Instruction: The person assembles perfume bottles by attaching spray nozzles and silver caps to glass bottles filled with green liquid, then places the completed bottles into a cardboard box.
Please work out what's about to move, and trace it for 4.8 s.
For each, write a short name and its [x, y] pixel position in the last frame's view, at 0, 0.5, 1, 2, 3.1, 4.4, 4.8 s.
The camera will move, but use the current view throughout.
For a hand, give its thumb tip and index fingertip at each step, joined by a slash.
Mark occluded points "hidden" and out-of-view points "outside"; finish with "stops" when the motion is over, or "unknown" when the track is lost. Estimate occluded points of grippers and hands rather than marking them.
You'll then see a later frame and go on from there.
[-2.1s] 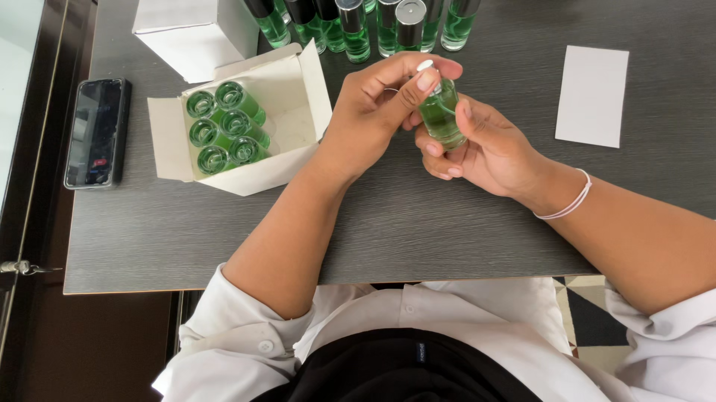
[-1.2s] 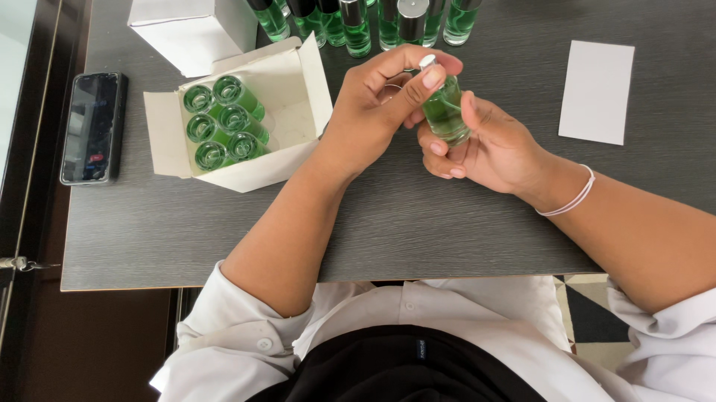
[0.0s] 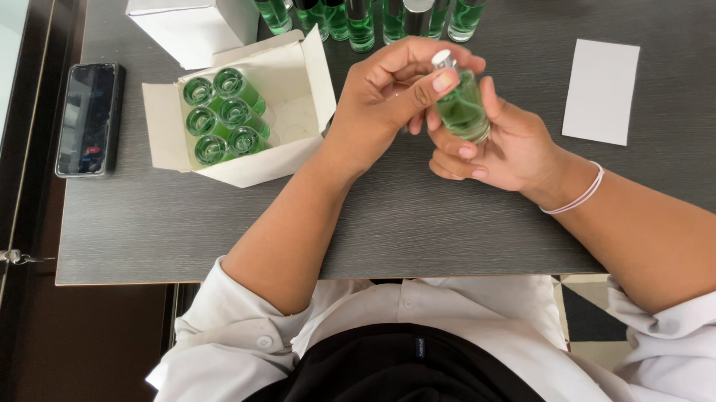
green perfume bottle with silver nozzle: [461, 106] [457, 104] [463, 97] [450, 89] [447, 104] [451, 100] [461, 95]
left hand: [451, 75]/[462, 63] [447, 69]/[459, 63] [432, 61]/[438, 76] [413, 50]/[393, 126] [423, 63]/[389, 113] [399, 36]/[415, 122] [448, 58]/[453, 58]
right hand: [484, 82]/[431, 130] [483, 82]/[423, 120] [479, 97]/[440, 100] [494, 82]/[441, 68] [431, 121]/[439, 85] [460, 85]/[451, 120] [480, 68]/[444, 115]

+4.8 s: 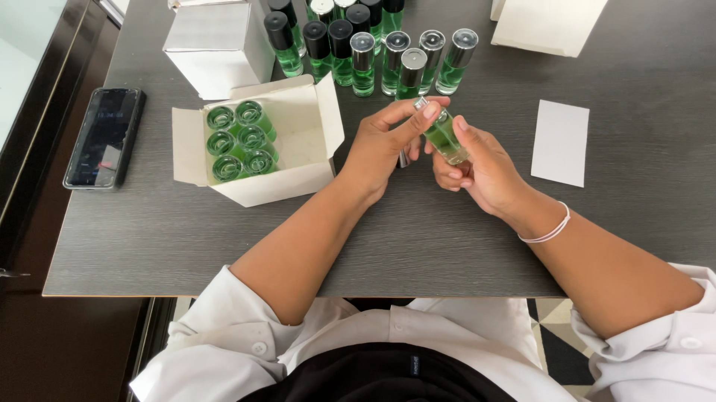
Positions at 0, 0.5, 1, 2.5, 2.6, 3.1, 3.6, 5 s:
silver bottle cap: [404, 157] [402, 154] [400, 152] [396, 134] [397, 134] [393, 131] [397, 134] [396, 119]
left hand: [435, 107]/[439, 107] [439, 108]/[435, 96] [426, 101]/[430, 102] [436, 110]/[432, 104] [439, 111]/[437, 105] [436, 108]/[437, 100] [433, 111]/[429, 109] [386, 116]/[405, 97]
right hand: [460, 116]/[431, 152] [465, 114]/[419, 131] [439, 137]/[428, 146] [430, 152]/[438, 152] [431, 151]/[435, 160] [433, 143]/[431, 166] [432, 139]/[432, 144] [440, 135]/[421, 136]

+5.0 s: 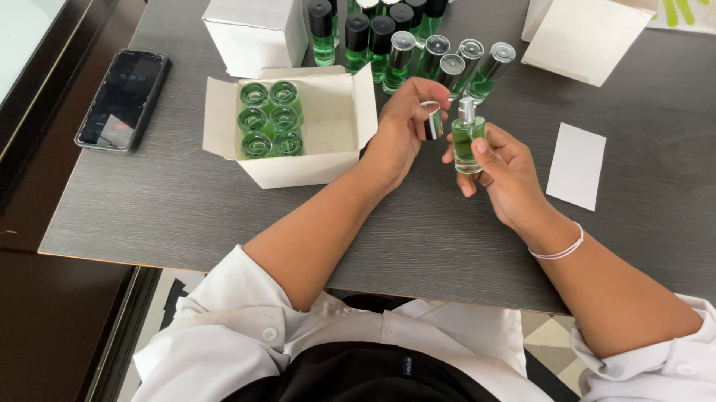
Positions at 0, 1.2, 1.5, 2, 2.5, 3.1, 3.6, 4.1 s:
green perfume bottle with silver nozzle: [468, 144] [450, 157] [457, 153] [466, 146] [469, 147] [474, 143] [485, 140] [470, 161]
silver bottle cap: [431, 121] [448, 108] [457, 104] [469, 97] [474, 98] [479, 102] [488, 104] [494, 149]
left hand: [422, 116]/[443, 100] [447, 98]/[447, 96] [455, 105]/[461, 89] [462, 109]/[471, 77] [463, 110]/[476, 75] [496, 146]/[486, 85] [505, 159]/[491, 90] [504, 161]/[513, 97]
right hand: [475, 141]/[452, 141] [451, 153]/[446, 163] [460, 146]/[450, 153] [469, 141]/[457, 146] [473, 142]/[466, 150] [472, 141]/[474, 150] [480, 142]/[488, 150] [454, 172]/[463, 159]

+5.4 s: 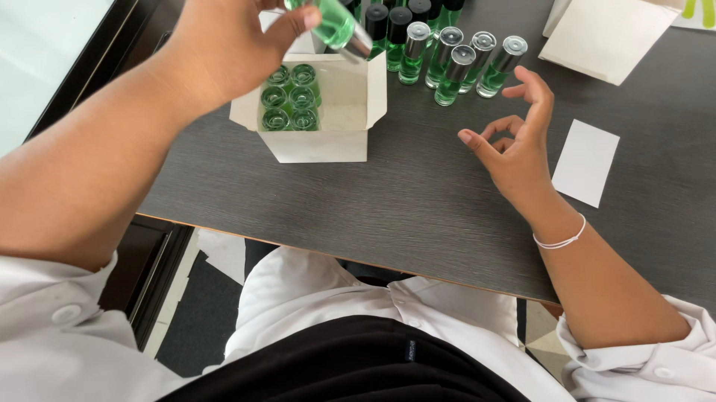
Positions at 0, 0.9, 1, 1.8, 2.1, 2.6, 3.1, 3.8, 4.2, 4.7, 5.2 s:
green perfume bottle with silver nozzle: [327, 19] [327, 84] stops
silver bottle cap: [357, 46] [334, 108] [335, 110] [336, 110] hidden hidden hidden hidden hidden hidden hidden
green perfume bottle with black nozzle: [492, 79] [492, 79] [492, 79] [492, 79] [492, 79] [492, 79] [492, 79] [492, 87] [492, 92] [483, 110] [445, 123]
silver bottle cap: [510, 54] [510, 54] [510, 54] [510, 54] [510, 54] [510, 54] [510, 54] [510, 63] [510, 69] [497, 85] [464, 95]
left hand: [310, 13]/[299, 4] [324, 93]/[341, 72] [326, 95]/[342, 72] [339, 82]/[345, 60] [456, 91]/[470, 67] [482, 186]/[471, 183] [476, 164]/[477, 165] [476, 161]/[476, 167] [472, 157]/[475, 162] [459, 113]/[463, 118] [461, 104]/[449, 84]
right hand: [463, 132]/[517, 74] [456, 138]/[495, 83] [456, 138]/[492, 85] [458, 137]/[488, 90] [474, 126]/[496, 91] [528, 93]/[536, 75] [489, 95]/[527, 53] [490, 97]/[513, 74] [483, 97]/[514, 71] [468, 111]/[485, 101] [437, 125]/[444, 108]

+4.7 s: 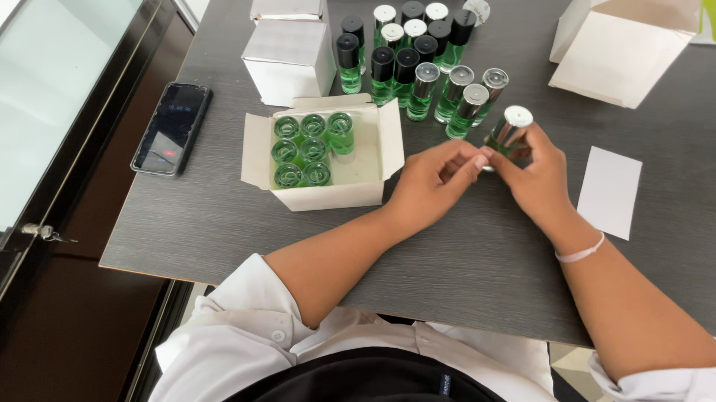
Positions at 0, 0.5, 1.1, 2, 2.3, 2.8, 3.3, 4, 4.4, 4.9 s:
green perfume bottle with black nozzle: [499, 147] [465, 171] [443, 165] [452, 165] [454, 164] [434, 161] [439, 161] [450, 160] stops
silver bottle cap: [514, 124] [484, 146] [457, 143] [456, 141] [458, 141] [447, 139] [450, 136] [452, 133] [450, 133] [458, 123]
left hand: [479, 160]/[483, 165] [485, 159]/[468, 135] [470, 148]/[449, 134] [448, 139]/[461, 138] [450, 134]/[466, 139] [469, 143]/[446, 144] [459, 135]/[455, 141] [452, 133]/[445, 128] [458, 135]/[450, 141] [457, 128]/[460, 138]
right hand: [484, 150]/[500, 139] [454, 171]/[461, 152] [438, 172]/[438, 150] [444, 173]/[438, 162] [442, 170]/[437, 162] [437, 167]/[431, 155] [437, 167]/[431, 144] [438, 164]/[429, 145] [438, 165]/[429, 147] [448, 161]/[441, 145]

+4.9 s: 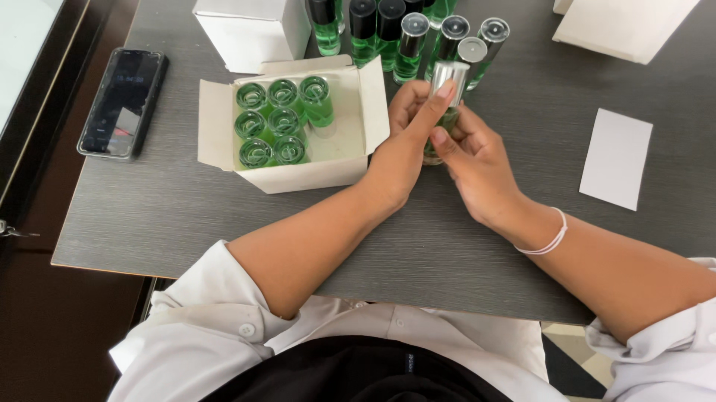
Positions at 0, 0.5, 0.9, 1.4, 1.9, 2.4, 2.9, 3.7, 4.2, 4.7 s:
green perfume bottle with black nozzle: [441, 130] [452, 134] [445, 136] [437, 137] [439, 132] [435, 138] [435, 151] [466, 141] [484, 130] [484, 130]
silver bottle cap: [449, 83] [470, 76] [465, 86] [439, 92] [441, 87] [439, 86] [419, 75] [426, 114] [446, 142] [447, 145]
left hand: [448, 89]/[451, 102] [457, 87]/[486, 85] [447, 93]/[481, 81] [444, 92]/[431, 91] [442, 88]/[437, 101] [423, 87]/[442, 89] [412, 81]/[422, 83] [424, 112]/[439, 98] [450, 159]/[462, 113] [452, 167]/[462, 114]
right hand: [438, 130]/[429, 112] [454, 136]/[440, 100] [446, 139]/[437, 103] [434, 134]/[420, 122] [434, 130]/[419, 115] [430, 138]/[429, 144] [436, 148]/[419, 133] [470, 137]/[442, 118] [492, 123]/[465, 98] [491, 124]/[465, 99]

